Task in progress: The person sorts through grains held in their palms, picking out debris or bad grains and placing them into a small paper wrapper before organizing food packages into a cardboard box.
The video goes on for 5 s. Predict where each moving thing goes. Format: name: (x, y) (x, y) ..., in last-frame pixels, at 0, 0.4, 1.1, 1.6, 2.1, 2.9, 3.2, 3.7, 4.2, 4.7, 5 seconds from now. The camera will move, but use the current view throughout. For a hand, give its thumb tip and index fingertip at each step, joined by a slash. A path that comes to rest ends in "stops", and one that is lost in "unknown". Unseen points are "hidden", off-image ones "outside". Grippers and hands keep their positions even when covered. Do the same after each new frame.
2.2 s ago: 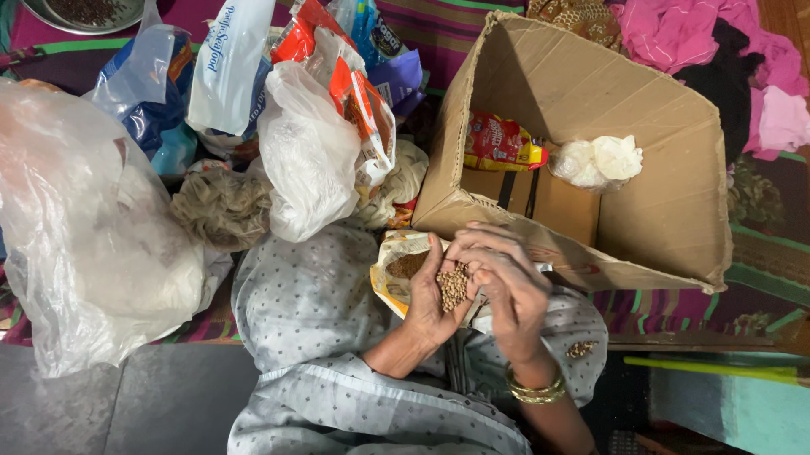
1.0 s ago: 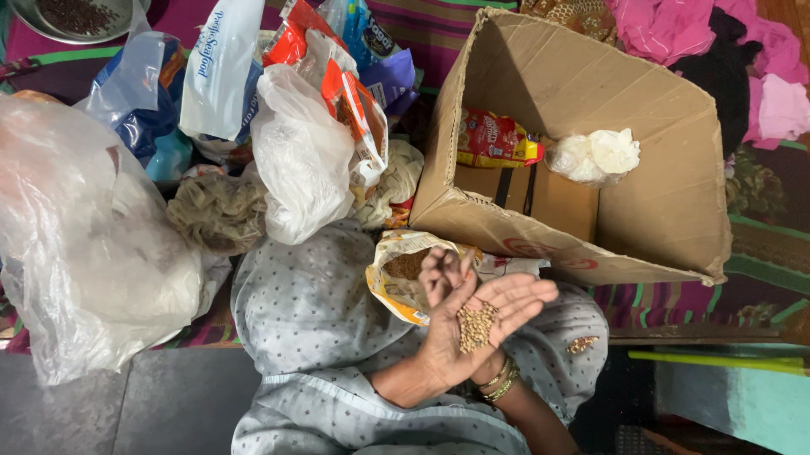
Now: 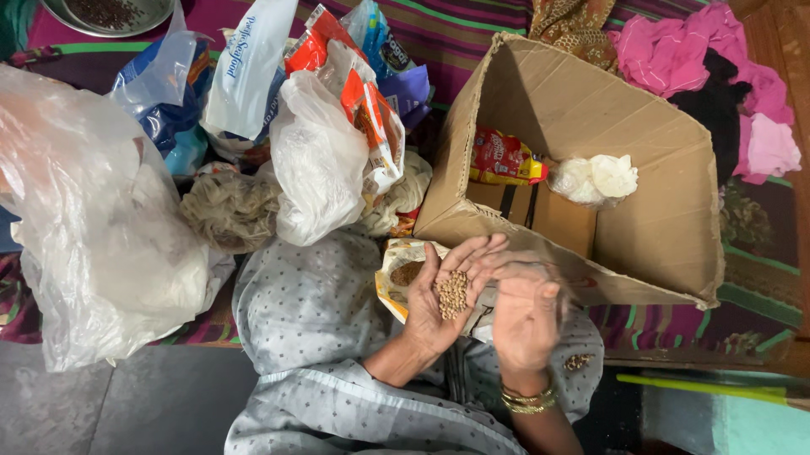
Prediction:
handful of tan grains: (452, 293) (444, 289) (428, 293) (442, 277) (438, 286) (434, 288) (433, 287) (432, 289) (432, 293) (434, 294) (441, 295)
left hand: (425, 241)/(484, 238) (416, 239)/(475, 227) (406, 247)/(445, 233) (424, 236)/(462, 224) (413, 247)/(457, 237) (408, 249)/(453, 235) (408, 250)/(455, 236) (407, 252)/(454, 238) (410, 254)/(458, 243) (412, 254)/(455, 243) (418, 255)/(461, 245)
right hand: (552, 288)/(501, 275) (485, 287)/(479, 277) (505, 292)/(495, 282) (497, 298)/(486, 297) (485, 308)/(480, 293) (458, 308)/(460, 293) (444, 313)/(448, 299) (442, 316)/(440, 300) (450, 307)/(449, 300) (504, 319)/(500, 312) (677, 333)/(669, 331)

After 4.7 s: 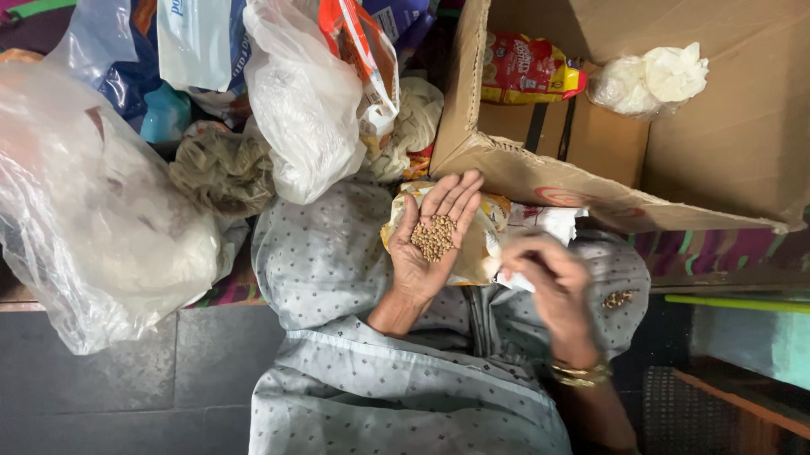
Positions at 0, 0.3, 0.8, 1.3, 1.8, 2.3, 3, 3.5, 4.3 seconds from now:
left hand: (404, 194)/(454, 176) (412, 195)/(461, 178) (400, 197)/(454, 183) (412, 199)/(455, 183) (396, 198)/(459, 179) (375, 196)/(461, 177) stops
right hand: (513, 260)/(508, 253) (732, 260)/(721, 256) (511, 247)/(504, 236) (478, 244)/(473, 233) (468, 242)/(464, 232) (444, 247)/(418, 224) (432, 253)/(434, 220) (432, 257)/(424, 231) (461, 245)/(447, 233)

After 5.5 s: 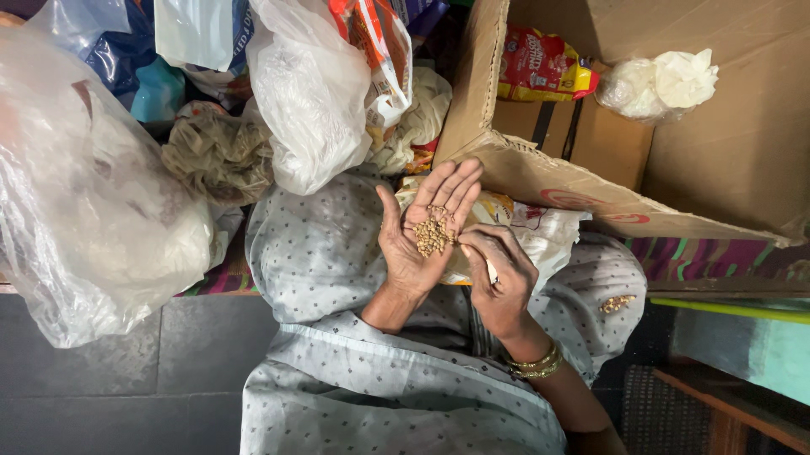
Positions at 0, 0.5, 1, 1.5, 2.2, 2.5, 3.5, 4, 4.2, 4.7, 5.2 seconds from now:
handful of tan grains: (433, 233) (434, 231) (431, 231) (444, 247) (467, 257) (460, 252) (442, 247) (428, 237) (428, 238) (416, 234) (424, 238)
left hand: (375, 185)/(451, 161) (375, 186)/(452, 162) (376, 184)/(452, 163) (395, 190)/(473, 175) (417, 197)/(485, 205) (414, 193)/(493, 190) (386, 190)/(453, 177) (370, 185)/(437, 160) (370, 188)/(439, 159) (357, 186)/(424, 156) (377, 189)/(431, 162)
right hand: (468, 244)/(466, 234) (454, 247)/(455, 229) (472, 240)/(472, 228) (513, 206)/(493, 201) (519, 211)/(474, 198) (498, 197)/(465, 189) (514, 199)/(494, 193) (560, 213)/(519, 212) (535, 228)/(471, 222) (482, 259)/(459, 228) (432, 265)/(441, 233)

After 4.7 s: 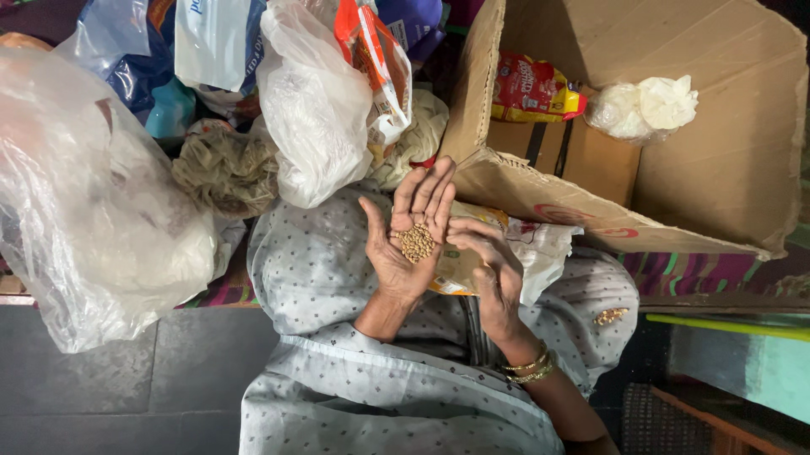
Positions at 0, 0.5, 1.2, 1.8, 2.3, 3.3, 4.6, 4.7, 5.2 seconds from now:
left hand: (359, 197)/(422, 169) (378, 200)/(429, 175) (367, 200)/(454, 171) (366, 196)/(442, 164) (371, 199)/(446, 169) stops
right hand: (477, 264)/(456, 236) (430, 272)/(439, 241) (421, 262)/(418, 230) (439, 256)/(432, 231) (416, 266)/(412, 236) (461, 246)/(450, 231) (445, 255)/(437, 241) (448, 257)/(441, 244) (441, 262)/(436, 250)

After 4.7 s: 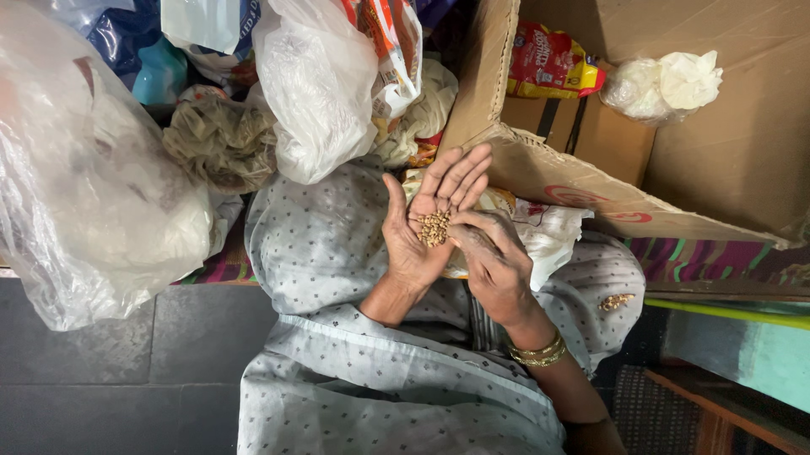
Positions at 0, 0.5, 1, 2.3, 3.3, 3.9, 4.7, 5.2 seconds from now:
right hand: (459, 238)/(452, 224) (452, 244)/(447, 231) (439, 246)/(431, 224) (448, 232)/(439, 220) (434, 239)/(422, 220) (459, 237)/(458, 230) (765, 280)/(759, 273) (581, 242)/(590, 235)

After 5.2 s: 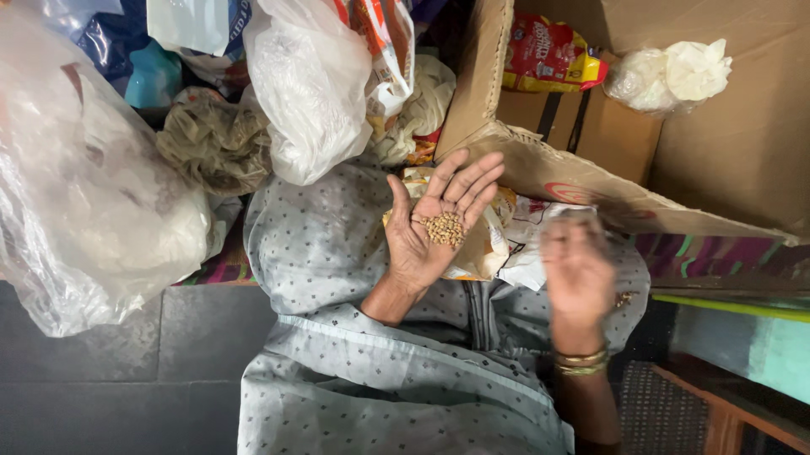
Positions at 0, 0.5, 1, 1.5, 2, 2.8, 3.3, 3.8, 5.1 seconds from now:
right hand: (582, 238)/(592, 231) (450, 244)/(456, 222) (444, 235)/(440, 217) (481, 233)/(479, 227) (438, 243)/(428, 218) (462, 238)/(462, 222) (465, 236)/(458, 222) (481, 235)/(479, 222) (472, 246)/(454, 224)

